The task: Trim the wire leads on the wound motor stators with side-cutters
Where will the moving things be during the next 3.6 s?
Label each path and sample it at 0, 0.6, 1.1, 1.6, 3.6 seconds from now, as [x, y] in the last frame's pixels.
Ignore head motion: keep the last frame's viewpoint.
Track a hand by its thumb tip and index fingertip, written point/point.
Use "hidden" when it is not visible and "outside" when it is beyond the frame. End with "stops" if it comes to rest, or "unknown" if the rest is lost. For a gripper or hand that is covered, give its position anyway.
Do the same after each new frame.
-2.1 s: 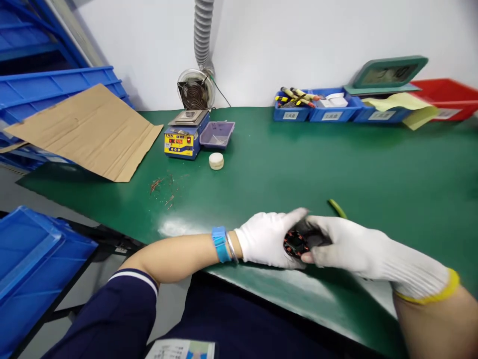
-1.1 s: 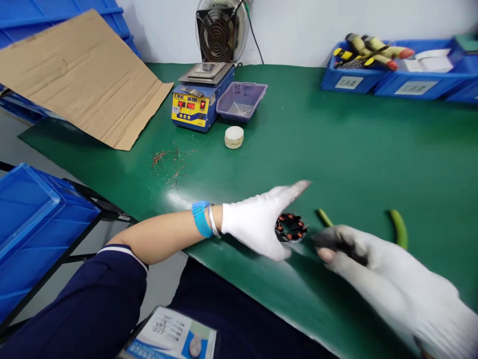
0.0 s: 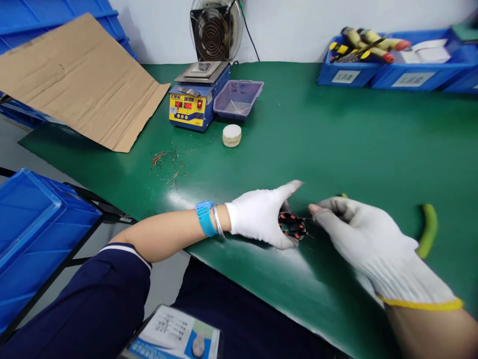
left hand: [297, 244]/[304, 182] [284, 242]/[303, 193] [293, 241]/[301, 230] [293, 237]/[298, 228] [300, 238]/[298, 233]
right hand: [306, 205]/[311, 220] [299, 237]/[295, 236] [312, 238]/[312, 256] [319, 235]/[323, 228] [300, 233]/[314, 248]

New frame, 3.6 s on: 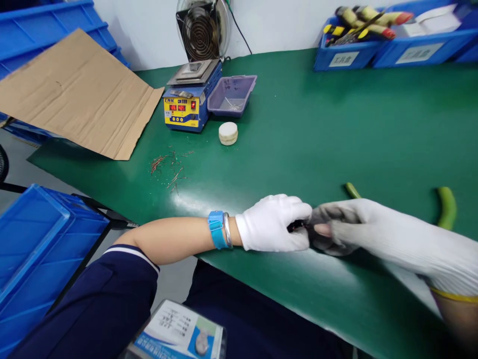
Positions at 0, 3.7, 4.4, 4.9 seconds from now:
black copper-wound motor stator: [298, 227] [271, 192] [274, 190] [277, 190]
green-handled side-cutters: [444, 216] [444, 216] [320, 215] [320, 225]
left hand: [304, 234]/[302, 229] [280, 199]/[277, 203] [283, 196]/[284, 199] [285, 196]/[287, 199]

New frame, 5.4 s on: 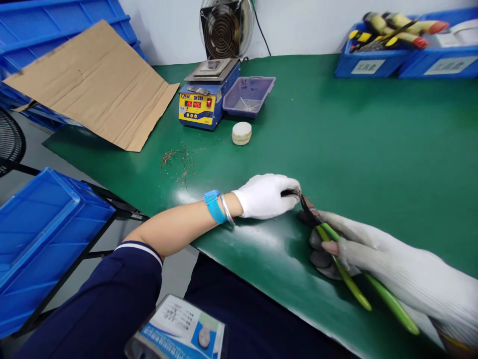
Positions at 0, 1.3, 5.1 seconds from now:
black copper-wound motor stator: [288, 193] [269, 198] hidden
green-handled side-cutters: [333, 243] [315, 242] [325, 236]
left hand: [297, 198]/[297, 202] [287, 151]/[280, 168] unknown
right hand: [312, 236]/[297, 218] [295, 228]/[303, 205] outside

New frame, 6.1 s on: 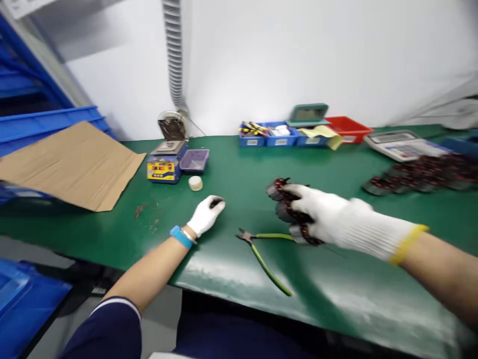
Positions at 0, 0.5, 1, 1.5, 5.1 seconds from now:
green-handled side-cutters: [259, 246] [259, 246] [278, 239] [299, 230] [299, 230]
bunch of wound motor stators: [292, 207] [242, 193] stops
black copper-wound motor stator: hidden [240, 209] [238, 217] [240, 227] [243, 235]
left hand: [224, 203]/[224, 202] [227, 205]/[223, 197] [246, 227]/[238, 217] [246, 246]/[236, 200] [246, 243]/[248, 232]
right hand: [282, 220]/[275, 217] [255, 198]/[251, 191] [273, 252]/[267, 246] [252, 250]/[251, 236] [245, 236]/[261, 247]

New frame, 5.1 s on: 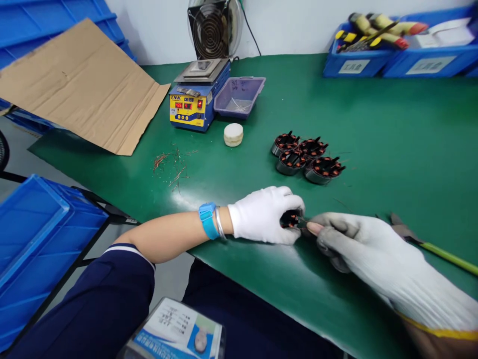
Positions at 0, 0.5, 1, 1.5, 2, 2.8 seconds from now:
black copper-wound motor stator: [291, 219] [290, 221] [290, 222] [294, 215] [312, 205] [308, 234]
left hand: [294, 232]/[300, 217] [294, 227]/[297, 223] [294, 224]/[293, 224] [311, 239]/[309, 213] [329, 233]/[315, 200] [324, 274]/[284, 238]
right hand: [299, 226]/[319, 244] [315, 226]/[316, 236] unknown

